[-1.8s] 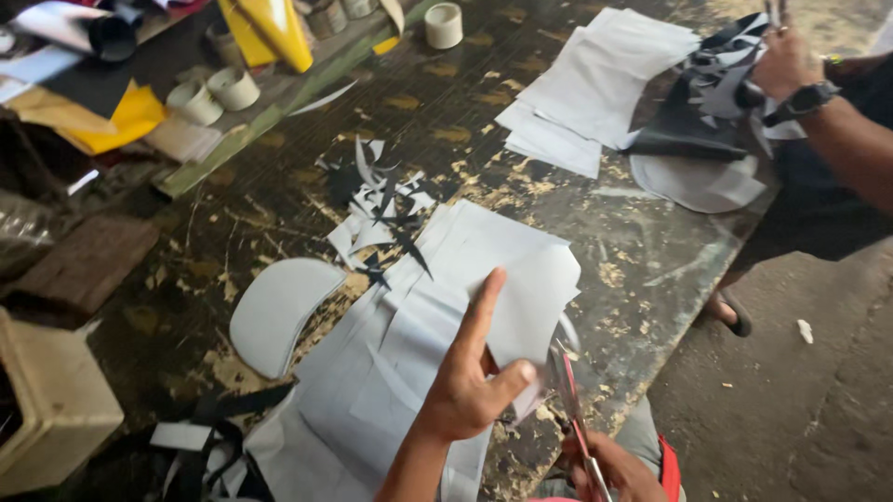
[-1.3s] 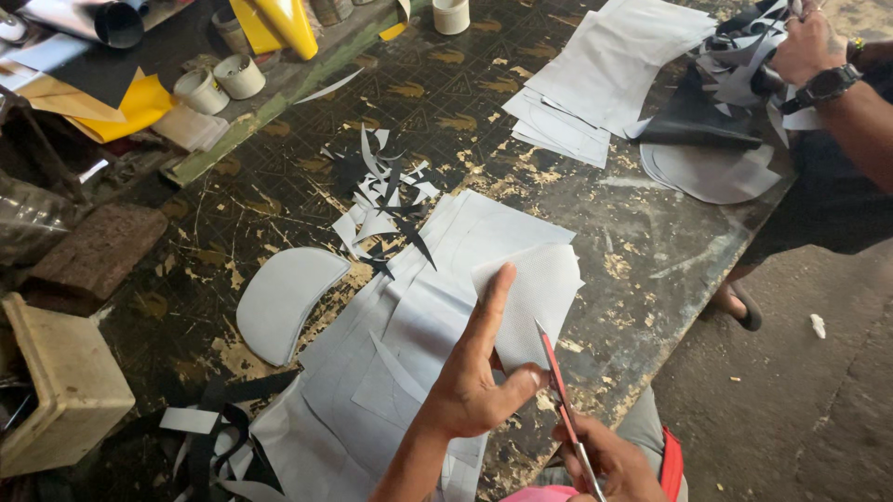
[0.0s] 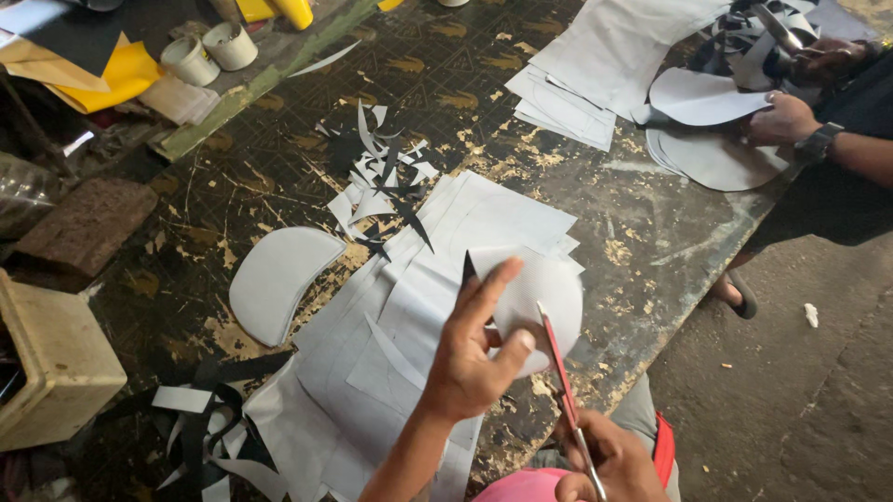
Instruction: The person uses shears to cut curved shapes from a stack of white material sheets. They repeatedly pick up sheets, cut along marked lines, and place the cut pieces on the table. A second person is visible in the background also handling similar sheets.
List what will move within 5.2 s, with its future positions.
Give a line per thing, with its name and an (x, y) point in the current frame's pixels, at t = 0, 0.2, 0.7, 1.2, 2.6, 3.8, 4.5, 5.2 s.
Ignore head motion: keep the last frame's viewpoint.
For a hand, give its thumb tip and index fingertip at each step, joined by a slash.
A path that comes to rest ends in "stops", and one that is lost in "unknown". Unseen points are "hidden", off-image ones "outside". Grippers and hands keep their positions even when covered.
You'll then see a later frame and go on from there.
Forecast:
red-bladed shears: (571, 407) (574, 405) (572, 406) (574, 403) (549, 385) (538, 390) (541, 381) (579, 384)
white strip of material with black backing: (537, 300) (536, 309) (518, 314) (531, 325) (492, 305) (494, 307) (510, 328) (452, 338)
left hand: (520, 338)/(512, 264) (531, 358)/(516, 262) (534, 338)/(518, 266) (540, 365)/(511, 275) (493, 345)/(470, 259) (499, 357)/(472, 273) (511, 392)/(491, 318) (471, 412)/(449, 396)
right hand: (554, 490)/(562, 432) (579, 494)/(563, 425) (554, 488)/(559, 435) (550, 493)/(560, 436) (530, 456)/(534, 387) (514, 472)/(527, 420) (521, 456)/(526, 411) (554, 450)/(564, 421)

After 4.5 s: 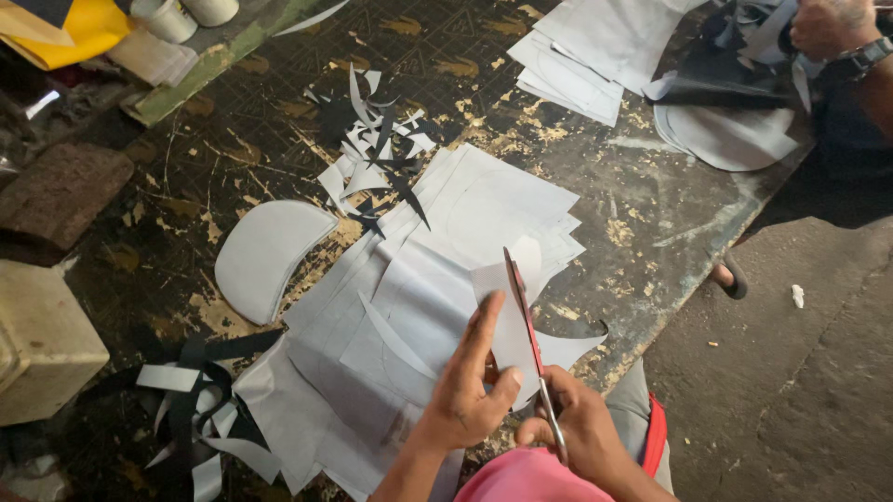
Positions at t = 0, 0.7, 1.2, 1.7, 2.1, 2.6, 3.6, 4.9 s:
red-bladed shears: (537, 357) (574, 358) (574, 378) (573, 385) (535, 407) (526, 402) (527, 405) (550, 365)
white strip of material with black backing: (509, 307) (445, 310) (445, 294) (433, 299) (437, 296) (453, 302) (454, 300) (18, 385)
left hand: (509, 373)/(489, 297) (464, 385)/(441, 368) (467, 366)/(452, 337) (465, 363)/(467, 347) (449, 321)/(420, 263) (478, 335)/(447, 266) (474, 322)/(457, 266) (63, 436)/(24, 379)
right hand: (516, 431)/(522, 387) (549, 423)/(558, 393) (552, 439)/(562, 410) (553, 444)/(560, 416) (556, 483)/(536, 444) (536, 492)/(524, 435) (525, 488)/(529, 446) (549, 435)/(555, 411)

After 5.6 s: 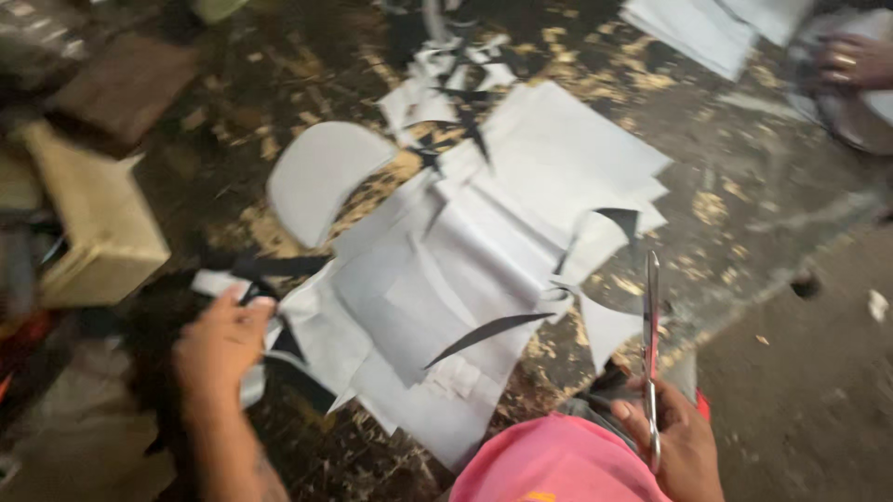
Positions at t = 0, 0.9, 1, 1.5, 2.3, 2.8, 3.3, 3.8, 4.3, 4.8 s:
red-bladed shears: (652, 356) (698, 397) (690, 396) (676, 377) (678, 402) (682, 410) (678, 411) (690, 407) (687, 422) (683, 408)
triangular white offcut: (607, 328) (640, 322) (611, 318) (457, 78) (469, 70) stops
curled offcut with pointed black tip: (597, 237) (597, 237) (597, 237) (597, 237) (597, 237) (597, 237) (597, 237) (611, 230) outside hidden
thin white crescent offcut: (444, 290) (444, 290) (444, 290) (444, 290) (449, 284) (513, 359) (604, 364) (621, 281) outside hidden
thin black-backed crescent offcut: (486, 330) (486, 330) (486, 330) (486, 330) (509, 339) (520, 330) (580, 303) (600, 260) outside hidden
left hand: (264, 307)/(244, 288) (613, 346)/(607, 318) (601, 348)/(596, 308) (479, 162)/(433, 87) (487, 342)/(489, 333) (501, 335)/(504, 321) (579, 331)/(583, 318) (584, 238)/(586, 236) (534, 36)/outside (484, 222)/(454, 194)
right hand: (620, 409)/(632, 389) (661, 440)/(673, 426) (657, 434)/(671, 418) (645, 416)/(659, 404) (645, 436)/(659, 423) (645, 444)/(660, 431) (646, 445)/(660, 432) (649, 443)/(665, 433) (646, 454)/(667, 443) (643, 441)/(661, 433)

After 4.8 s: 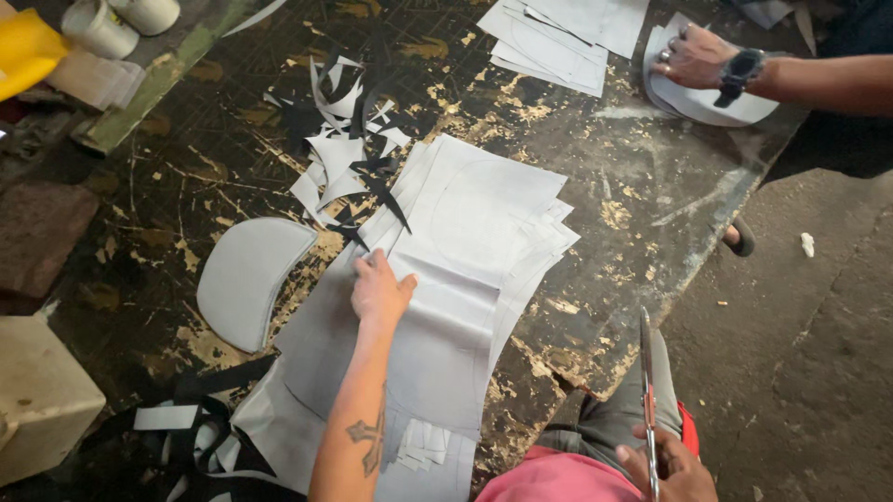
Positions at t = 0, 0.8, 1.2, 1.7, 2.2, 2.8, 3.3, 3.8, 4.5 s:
red-bladed shears: (649, 404) (639, 408) (642, 410) (638, 415) (637, 412) (633, 404) (636, 404) (630, 398) (625, 386)
white sheet with marked curve: (433, 328) (412, 297) (407, 295) (420, 291) (458, 292) (527, 311) (533, 314) (526, 310) (524, 308)
left hand: (414, 279)/(379, 260) (408, 313)/(406, 309) (477, 320)/(486, 330) (493, 302)/(494, 305) (533, 304)/(540, 302) (591, 352)/(606, 346) (601, 357)/(625, 348) (593, 353)/(616, 344) (588, 346)/(603, 326)
right hand: (622, 451)/(638, 435) (613, 449)/(627, 431) (619, 456)/(631, 435) (617, 463)/(631, 439) (614, 468)/(626, 436) (610, 492)/(612, 413) (611, 492)/(611, 410) (606, 490)/(610, 413) (596, 469)/(605, 412)

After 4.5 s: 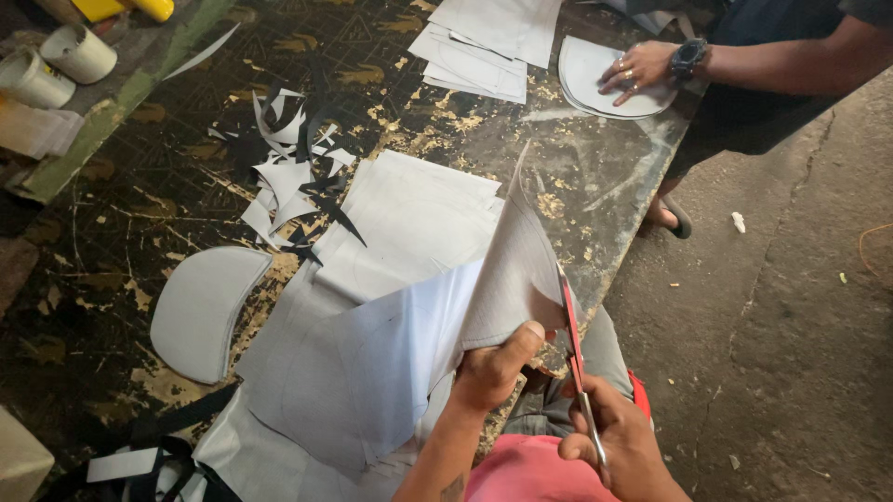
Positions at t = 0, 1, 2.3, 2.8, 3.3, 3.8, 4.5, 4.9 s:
red-bladed shears: (576, 370) (587, 379) (588, 360) (586, 364) (580, 360) (587, 374) (596, 379) (583, 377)
white sheet with marked curve: (467, 300) (473, 307) (486, 304) (488, 306) (492, 305) (485, 293) (501, 295) (485, 286)
left hand: (531, 330)/(543, 311) (551, 342)/(568, 327) (538, 379)/(535, 359) (527, 383)/(523, 380) (501, 388)/(499, 361) (433, 352)/(437, 311) (454, 366)/(444, 324) (422, 352)/(418, 305)
right hand: (558, 450)/(564, 398) (573, 454)/(565, 386) (574, 451)/(567, 382) (564, 450)/(565, 384) (551, 448)/(565, 392) (560, 460)/(572, 400) (588, 471)/(568, 385) (567, 462)/(564, 394)

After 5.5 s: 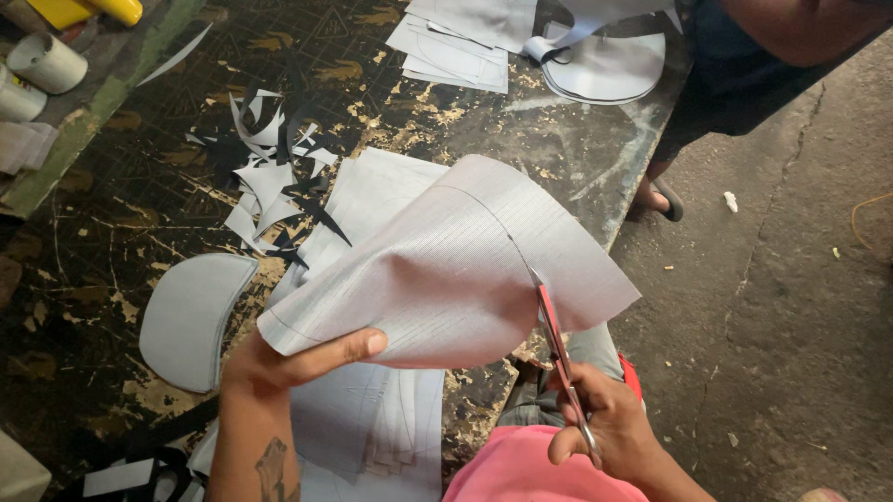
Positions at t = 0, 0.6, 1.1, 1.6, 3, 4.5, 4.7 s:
white sheet with marked curve: (446, 272) (455, 295) (466, 310) (474, 265) (457, 261) (451, 310) (450, 311)
left hand: (373, 339)/(374, 289) (388, 358)/(395, 299) (396, 364)/(408, 304) (395, 296)/(402, 254) (397, 322)/(390, 255) (383, 355)/(396, 282) (378, 358)/(396, 290)
right hand: (545, 455)/(551, 387) (569, 461)/(552, 389) (563, 456)/(554, 384) (563, 456)/(561, 386) (554, 452)/(559, 383) (566, 468)/(554, 390) (565, 469)/(556, 395)

